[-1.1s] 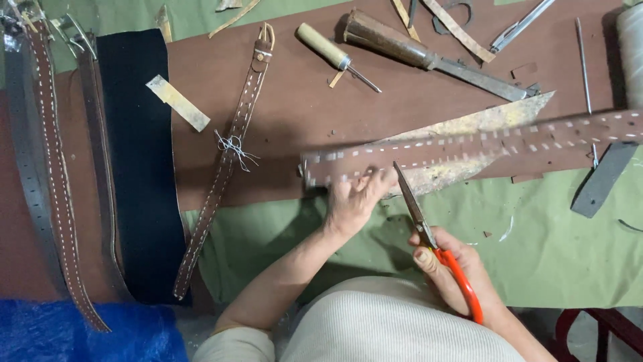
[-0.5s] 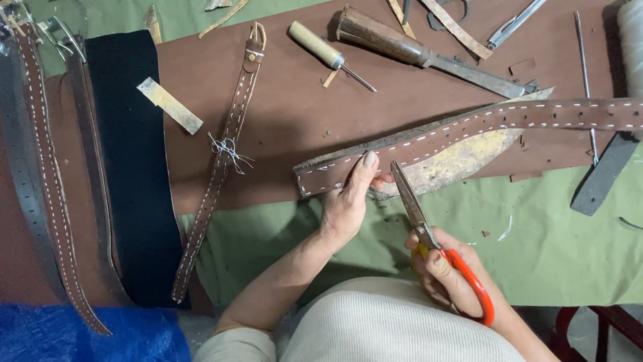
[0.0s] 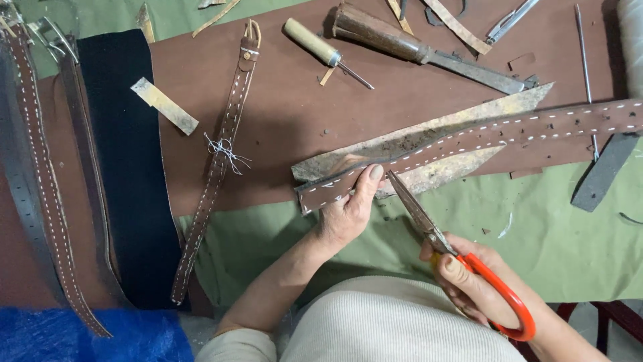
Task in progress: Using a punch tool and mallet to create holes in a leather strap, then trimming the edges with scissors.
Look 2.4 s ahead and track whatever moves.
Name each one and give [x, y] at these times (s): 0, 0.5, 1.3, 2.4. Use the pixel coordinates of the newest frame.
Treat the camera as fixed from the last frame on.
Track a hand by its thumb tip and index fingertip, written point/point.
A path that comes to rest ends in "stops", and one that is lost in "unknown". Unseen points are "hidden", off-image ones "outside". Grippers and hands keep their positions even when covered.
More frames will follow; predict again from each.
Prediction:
wide brown leather belt with white stitching: [467, 139] [461, 154] [460, 131] [476, 138]
scissors with orange handle: [447, 248] [436, 250] [431, 254] [430, 250]
left hand: [378, 169]/[381, 179] [368, 180]/[367, 165] [380, 191]/[376, 179] [399, 194]/[418, 203]
right hand: [443, 258]/[423, 267] [419, 259]/[418, 257] [410, 260]/[411, 249] [412, 254]/[409, 262]

